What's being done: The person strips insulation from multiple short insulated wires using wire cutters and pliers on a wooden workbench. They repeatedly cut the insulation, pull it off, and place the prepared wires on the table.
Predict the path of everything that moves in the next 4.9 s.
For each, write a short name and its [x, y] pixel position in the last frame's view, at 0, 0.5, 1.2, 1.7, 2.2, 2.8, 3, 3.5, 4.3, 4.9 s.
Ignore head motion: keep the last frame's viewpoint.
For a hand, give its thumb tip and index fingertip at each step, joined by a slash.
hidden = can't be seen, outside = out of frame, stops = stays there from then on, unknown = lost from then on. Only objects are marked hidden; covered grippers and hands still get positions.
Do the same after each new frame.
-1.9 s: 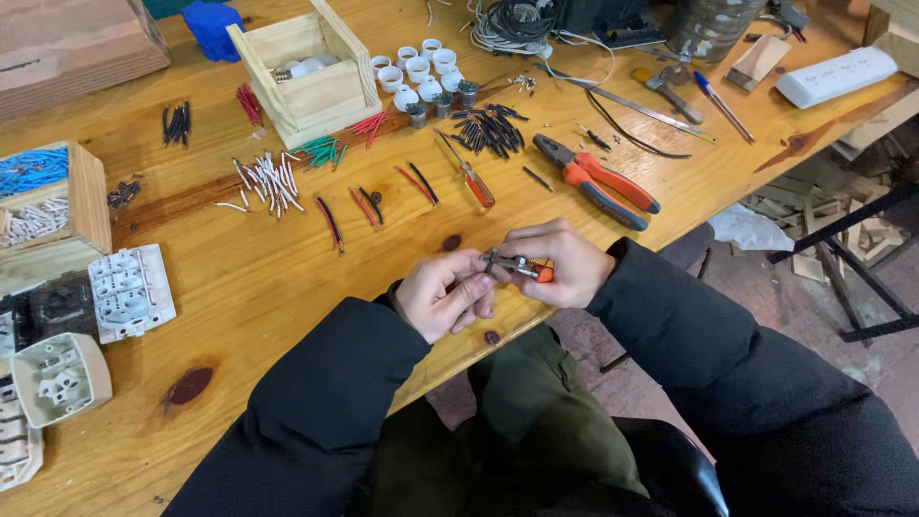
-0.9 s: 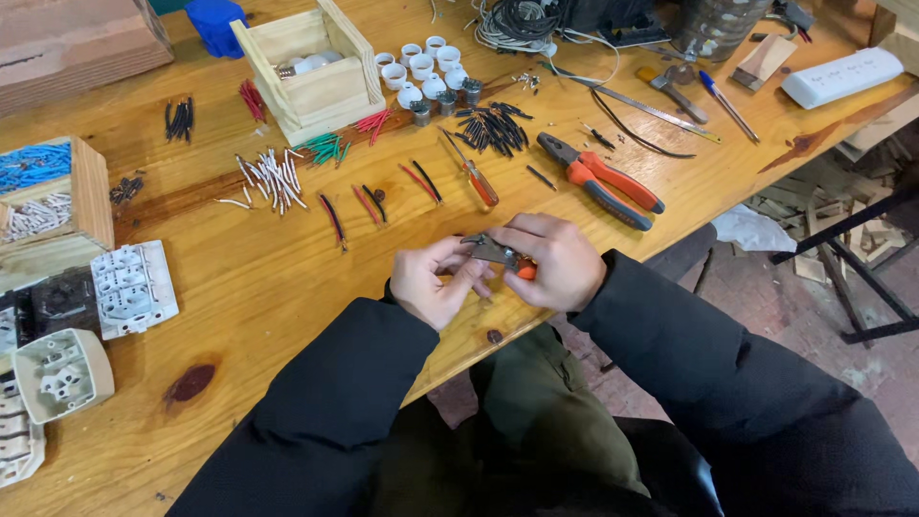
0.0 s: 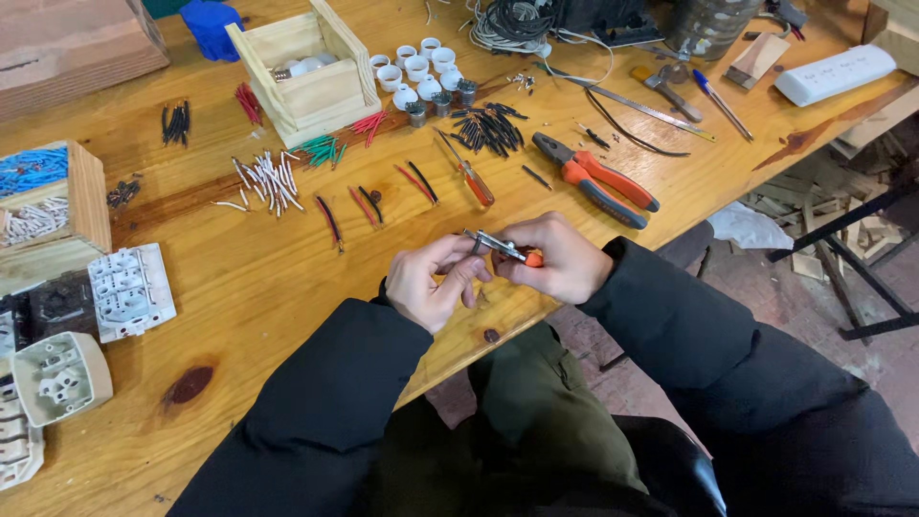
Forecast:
orange-handled pruning shears: [523, 257] [529, 227] [510, 260] [510, 261] [517, 257] [536, 208] [534, 221] [503, 256] [515, 254] [521, 249]
short black insulated wire: [474, 248] [480, 252] [459, 249] [460, 248] [466, 243] [475, 255] [461, 236] [454, 243] [463, 245] [466, 244]
left hand: [477, 259]/[488, 251] [482, 264]/[486, 224] [477, 254]/[477, 244] [471, 249]/[478, 245] [467, 249]/[477, 250] [480, 258]/[478, 205] [464, 247]/[464, 211] [468, 246]/[460, 229] [469, 250]/[480, 250] [468, 249]/[481, 246]
right hand: [499, 268]/[501, 265] [508, 235]/[499, 232] [505, 266]/[492, 245] [505, 264]/[492, 245] [498, 261]/[496, 258] [510, 217]/[506, 223] [516, 235]/[505, 233] [498, 260]/[483, 236] [500, 257]/[506, 258] [492, 269]/[502, 278]

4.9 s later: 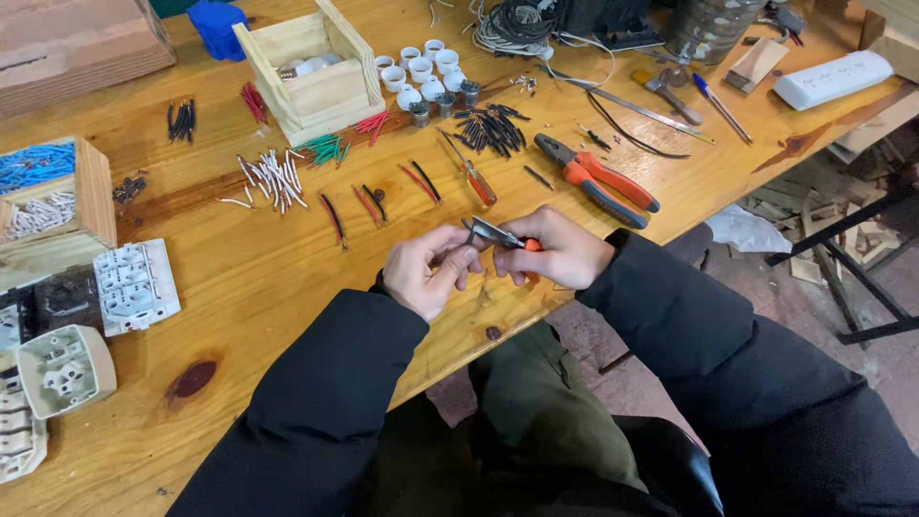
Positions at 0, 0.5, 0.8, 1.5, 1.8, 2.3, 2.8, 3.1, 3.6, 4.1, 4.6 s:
orange-handled pruning shears: [523, 246] [525, 222] [515, 245] [565, 207] [557, 210] [536, 205] [532, 216] [530, 214] [531, 205] stops
short black insulated wire: [468, 241] [463, 240] [462, 235] [477, 253] [472, 250] [465, 239] [466, 241] [460, 240] [480, 255] stops
left hand: [470, 246]/[483, 243] [476, 247]/[485, 244] [471, 242]/[476, 237] [485, 258]/[491, 265] [480, 255]/[489, 266] [472, 243]/[474, 246] [474, 247]/[475, 246] [463, 242]/[479, 242] [475, 258]/[487, 276] [482, 259]/[489, 269] [475, 257]/[480, 254]
right hand: [494, 266]/[503, 275] [505, 238]/[492, 232] [502, 247]/[499, 243] [553, 190]/[527, 188] [544, 194]/[519, 195] [514, 222]/[511, 185] [530, 236]/[527, 178] [528, 228]/[521, 192] [496, 255]/[481, 237] [493, 256]/[486, 257] [494, 249]/[489, 255]

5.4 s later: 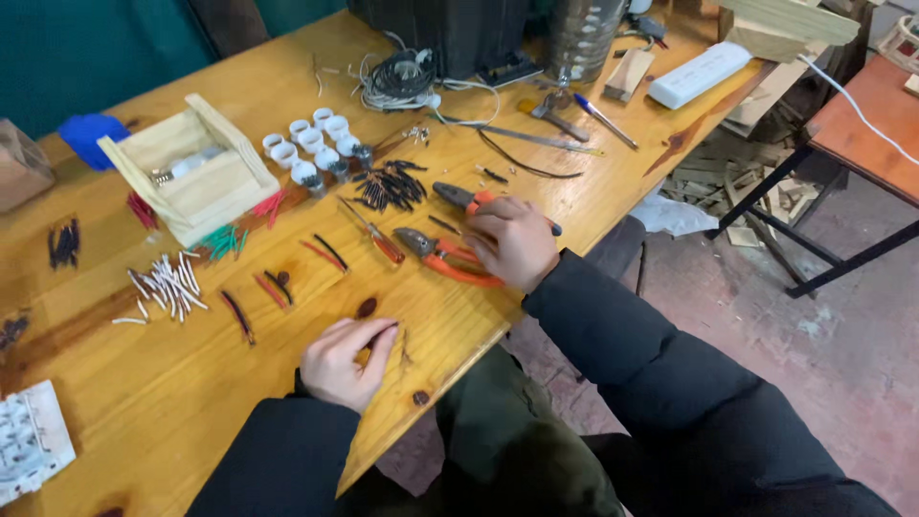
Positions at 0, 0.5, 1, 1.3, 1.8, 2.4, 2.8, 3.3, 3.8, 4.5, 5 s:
orange and grey combination pliers: [490, 210] [487, 211] [468, 268] [465, 294] [449, 283] [452, 289] [455, 291] [453, 286] [449, 290] [455, 292] [458, 289]
short black insulated wire: [385, 329] [373, 333] [364, 324] [363, 323] [371, 332] [373, 334] [367, 337] [368, 331] [369, 335] [369, 333] [363, 338]
left hand: [392, 329]/[396, 323] [385, 329]/[388, 322] [380, 322]/[379, 313] [380, 320]/[379, 312] [380, 324]/[393, 327] [381, 325]/[391, 334] [382, 327]/[384, 325] [378, 324]/[386, 327] [379, 324]/[390, 336] [384, 326]/[383, 323] [382, 326]/[388, 334]
right hand: [465, 243]/[465, 234] [473, 226]/[489, 192] [479, 283]/[458, 267] [475, 310]/[431, 278] [452, 266]/[419, 260] [443, 271]/[434, 274] [453, 271]/[432, 274] [454, 267]/[428, 266] [447, 270]/[426, 269] [449, 274]/[432, 275] [464, 270]/[437, 271]

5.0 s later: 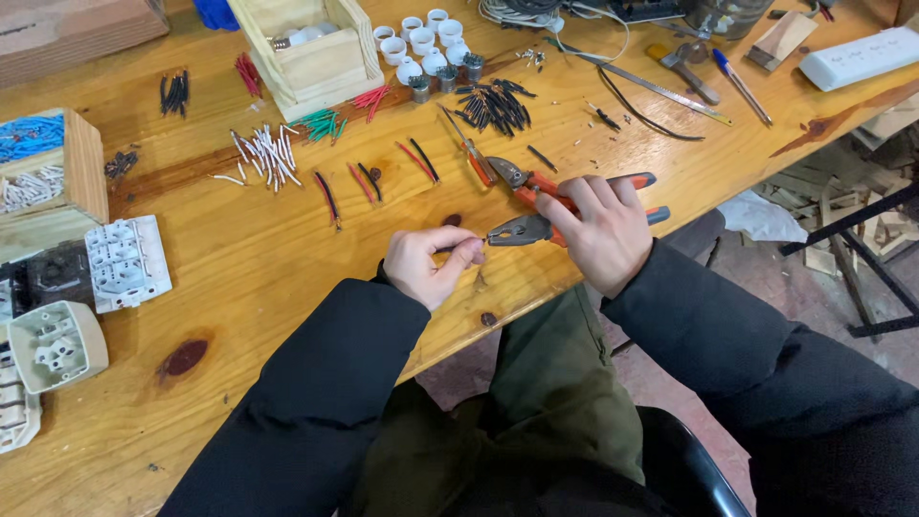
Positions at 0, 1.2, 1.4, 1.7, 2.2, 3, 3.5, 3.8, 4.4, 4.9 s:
right hand: [572, 205]/[542, 200] [565, 212]/[544, 202] [568, 212]/[546, 202] [567, 213]/[547, 205] [579, 197]/[547, 193] [554, 194]/[548, 191] [553, 199]/[550, 202] [561, 205]/[550, 207] [568, 205]/[542, 196] [562, 218]/[545, 206]

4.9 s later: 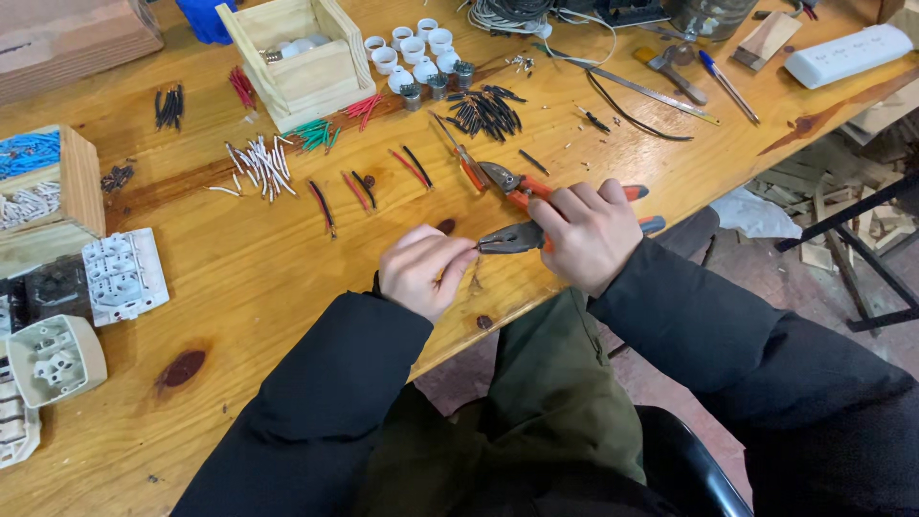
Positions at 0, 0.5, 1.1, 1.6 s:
orange and grey combination pliers: [564, 228] [565, 221] [573, 201] [583, 139]
short black insulated wire: [461, 253] [459, 252] [446, 240] [443, 235]
left hand: [473, 247]/[474, 248] [473, 243]/[478, 250] [463, 235]/[466, 233] [458, 232]/[459, 227]
right hand: [555, 220]/[538, 208] [556, 221]/[538, 202] [567, 202]/[539, 183] [555, 153]/[583, 125]

